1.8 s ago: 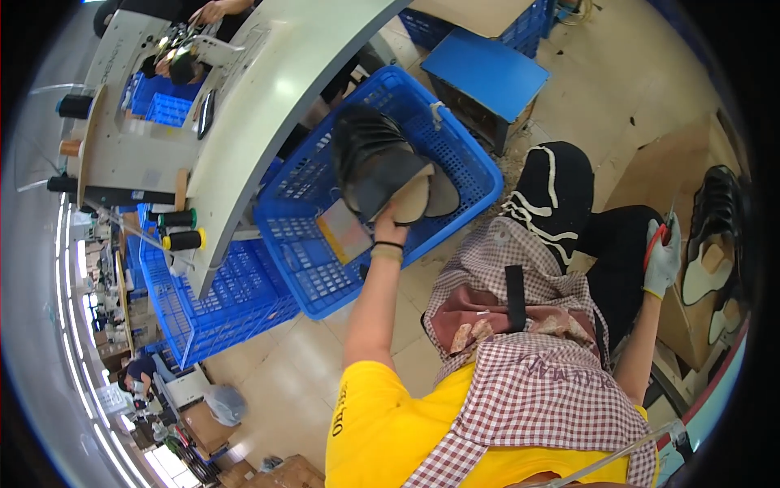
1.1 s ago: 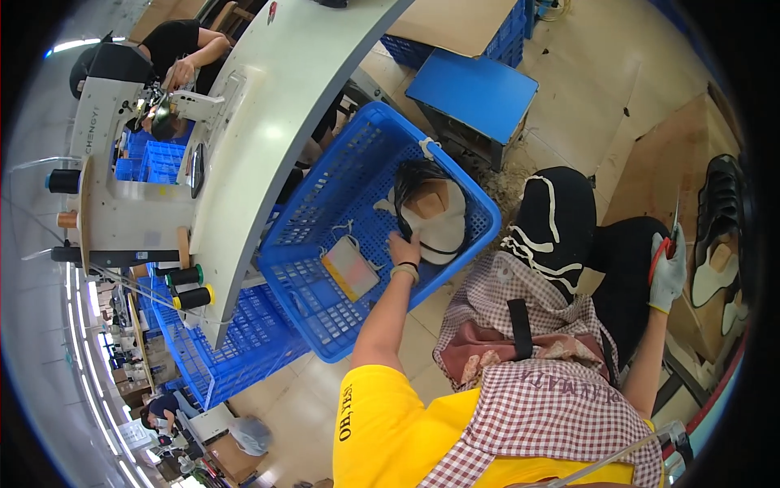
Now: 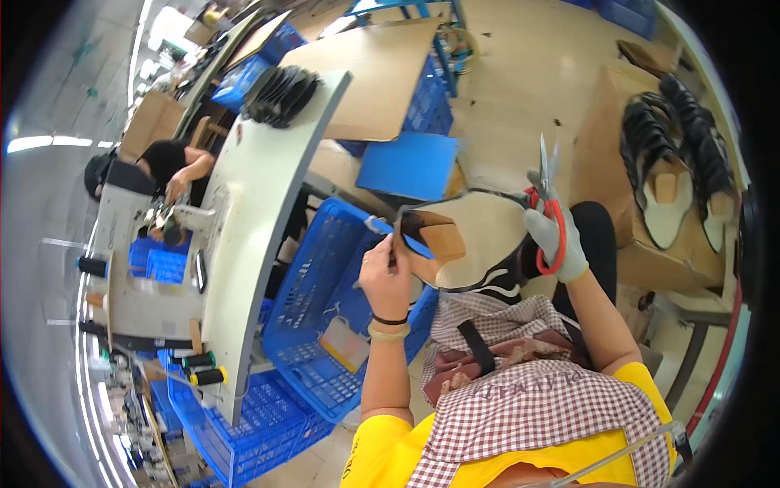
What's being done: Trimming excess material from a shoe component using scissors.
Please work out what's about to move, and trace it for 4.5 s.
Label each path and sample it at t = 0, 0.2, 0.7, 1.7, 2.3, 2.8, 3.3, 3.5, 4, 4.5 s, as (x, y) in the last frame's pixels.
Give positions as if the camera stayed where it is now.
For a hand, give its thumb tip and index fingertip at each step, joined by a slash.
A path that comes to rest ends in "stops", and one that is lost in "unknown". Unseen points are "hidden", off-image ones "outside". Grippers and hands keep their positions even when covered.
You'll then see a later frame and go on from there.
red-handled scissors: (546, 205) (568, 209) (592, 195) (592, 308) (580, 309) (569, 310) (573, 309) (573, 310) (579, 304) (580, 315)
black shoe upper with cream and tan lining: (463, 242) (512, 252) (574, 254) (552, 234) (550, 230) (555, 231) (568, 235) (562, 235) (563, 247) (564, 264)
left hand: (394, 250)/(388, 240) (471, 216)/(479, 208) (529, 279)/(531, 263) (545, 273)/(554, 267) (536, 274)/(539, 269) (544, 273)/(544, 271) (553, 274)/(554, 277) (559, 282)/(560, 285) (555, 318)/(552, 319) (528, 324)/(527, 323)
right hand: (526, 220)/(530, 183) (547, 218)/(557, 193) (596, 191)/(596, 192) (602, 313)/(583, 292) (587, 315)/(569, 298) (577, 308)/(559, 296) (590, 306)/(565, 303) (592, 305)/(568, 296) (590, 302)/(572, 298) (591, 317)/(579, 305)

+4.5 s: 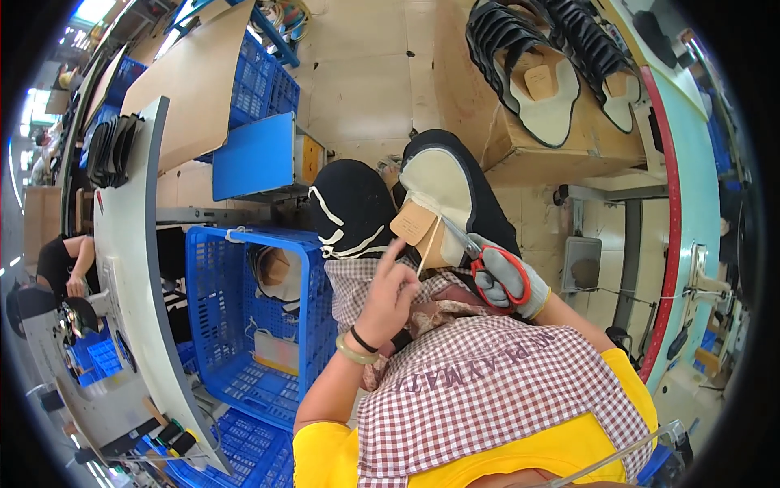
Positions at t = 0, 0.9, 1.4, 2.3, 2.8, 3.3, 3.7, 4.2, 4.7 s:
red-handled scissors: (477, 253) (487, 246) (483, 242) (462, 228) (470, 236) (477, 175) (483, 190) (480, 239) (471, 237)
black shoe upper with cream and tan lining: (434, 207) (436, 208) (439, 210) (434, 201) (435, 205) (438, 188) (443, 191) (451, 194) (448, 195)
left hand: (418, 285)/(416, 285) (446, 236)/(442, 237) (452, 237)/(448, 236) (460, 259)/(455, 256) (440, 229)/(427, 247) (430, 199)/(423, 198) (435, 196)/(432, 189) (441, 203)/(440, 191) (434, 198)/(431, 199)
right hand: (490, 253)/(473, 240) (499, 238)/(480, 246) (488, 244)/(491, 260) (466, 213)/(471, 235) (484, 224)/(468, 247) (475, 181)/(462, 182) (484, 204)/(471, 192) (483, 244)/(479, 256) (473, 241)/(471, 252)

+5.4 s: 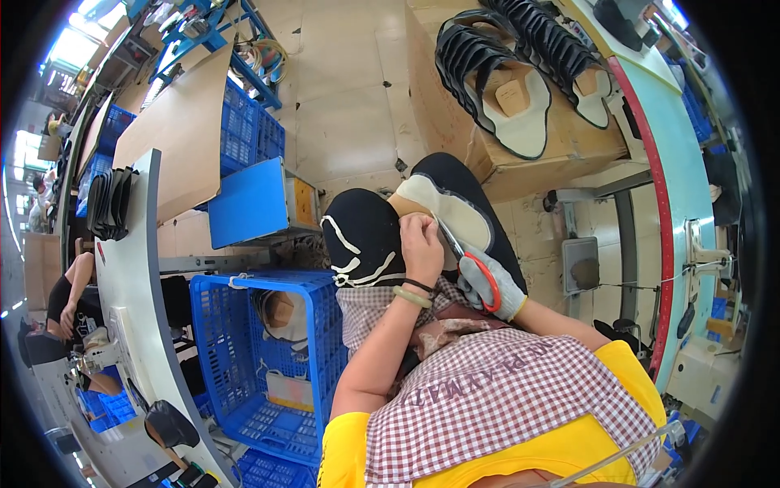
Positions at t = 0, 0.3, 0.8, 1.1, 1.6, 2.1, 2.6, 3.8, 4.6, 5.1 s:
red-handled scissors: (463, 256) (463, 248) (463, 232) (459, 225) (458, 218) (463, 219) (464, 225) (456, 265) (468, 264) (477, 270)
black shoe upper with cream and tan lining: (439, 217) (438, 216) (432, 215) (431, 215) (430, 214) (435, 215) (438, 219) (443, 238) (446, 225) (448, 230)
left hand: (433, 224)/(429, 226) (429, 226)/(427, 227) (425, 230)/(423, 232) (424, 233)/(424, 236) (406, 228)/(389, 210) (408, 203)/(413, 196) (415, 209)/(421, 201) (424, 260)/(426, 248) (405, 229)/(403, 227) (414, 236)/(410, 225)
right hand: (463, 263)/(456, 263) (462, 256)/(453, 243) (466, 236)/(453, 221) (462, 223)/(458, 234) (460, 207)/(455, 223) (470, 211)/(472, 229) (473, 214)/(465, 233) (472, 262)/(450, 274) (476, 271)/(460, 272) (490, 269)/(463, 282)

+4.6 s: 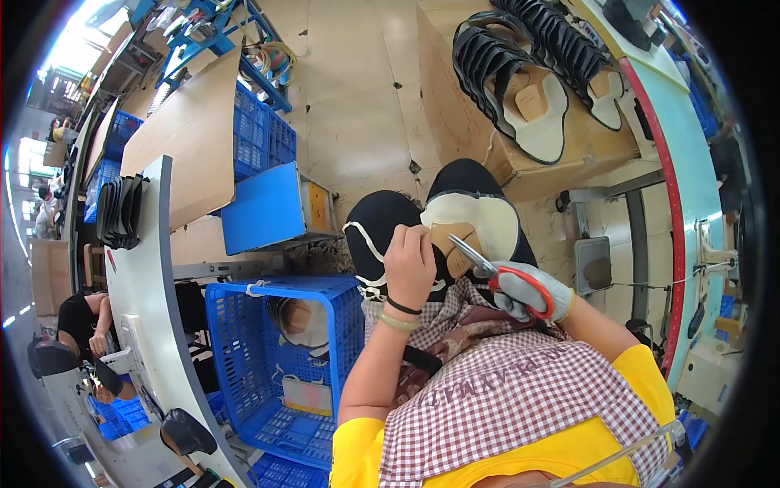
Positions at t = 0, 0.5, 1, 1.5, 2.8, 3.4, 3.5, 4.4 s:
red-handled scissors: (492, 271) (501, 277) (506, 283) (504, 290) (540, 228) (564, 190) (577, 172) (573, 146)
black shoe upper with cream and tan lining: (469, 232) (475, 235) (486, 239) (486, 242) (495, 241) (522, 218) (526, 201) (548, 118)
left hand: (429, 237)/(427, 234) (438, 243)/(434, 232) (452, 267)/(452, 262) (470, 275)/(469, 271) (455, 228)/(462, 222) (480, 240)/(484, 230) (458, 204)/(460, 191) (515, 134)/(491, 102)
right hand: (500, 279)/(483, 278) (514, 276)/(487, 288) (523, 275)/(491, 291) (518, 288)/(500, 303) (527, 242)/(542, 220) (546, 203)/(543, 180) (563, 190)/(571, 162) (560, 147)/(575, 140)

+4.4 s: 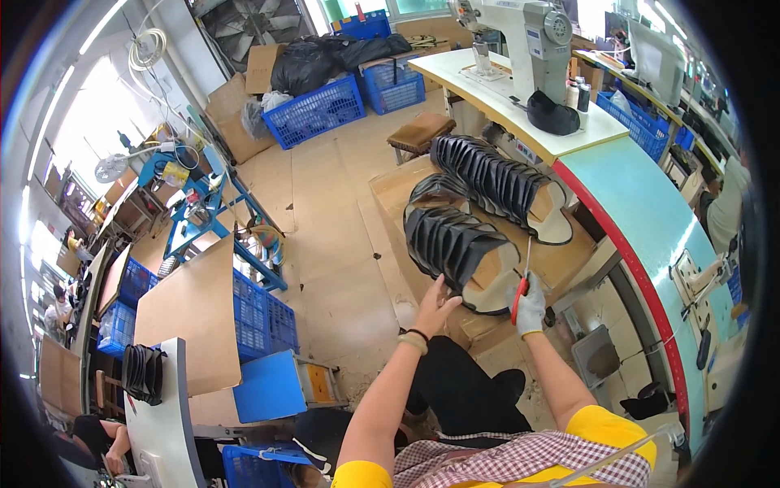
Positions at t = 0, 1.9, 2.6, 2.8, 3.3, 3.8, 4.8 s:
red-handled scissors: (524, 281) (520, 249) (393, 378) (356, 421) (428, 387) (473, 321) (461, 396)
black shoe upper with cream and tan lining: (487, 276) (457, 245) stops
black shoe upper with cream and tan lining: hidden (323, 478) (272, 483) (285, 464) (407, 410) (432, 385) (386, 390)
left hand: (462, 302)/(439, 274) outside outside outside/(281, 487) (375, 410)/(378, 399) (376, 404)/(394, 408) (403, 413)/(397, 402)
right hand: (512, 289)/(526, 273) (507, 255)/(509, 251) (388, 396)/(377, 372) (353, 435)/(339, 411) (414, 412)/(404, 380) (461, 337)/(460, 320) (457, 405)/(451, 379)

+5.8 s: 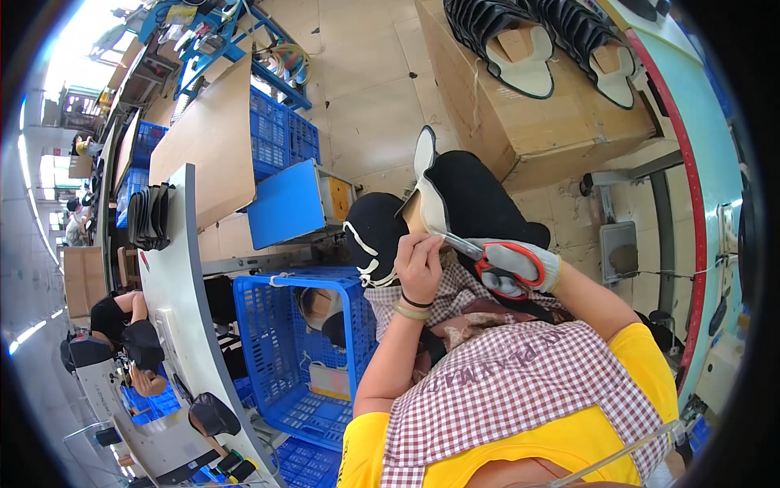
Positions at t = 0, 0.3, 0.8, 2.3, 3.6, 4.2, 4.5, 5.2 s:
red-handled scissors: (483, 256) (474, 259) (481, 262) (500, 265) (497, 231) (509, 248) (516, 246) (507, 244)
black shoe upper with cream and tan lining: (425, 195) (427, 193) (432, 198) (455, 219) (463, 214) (472, 217) (477, 217) (486, 219)
left hand: (435, 242)/(436, 240) (423, 234)/(424, 235) (454, 248)/(455, 247) (445, 245)/(438, 242) (491, 268)/(488, 266) (472, 273)/(466, 274) (445, 226)/(443, 228) (459, 214)/(461, 219)
right hand: (490, 250)/(467, 251) (487, 256)/(462, 251) (493, 254)/(470, 245) (505, 266)/(492, 252) (493, 224)/(501, 242) (523, 232)/(510, 260) (529, 237)/(509, 253) (514, 235)/(502, 243)

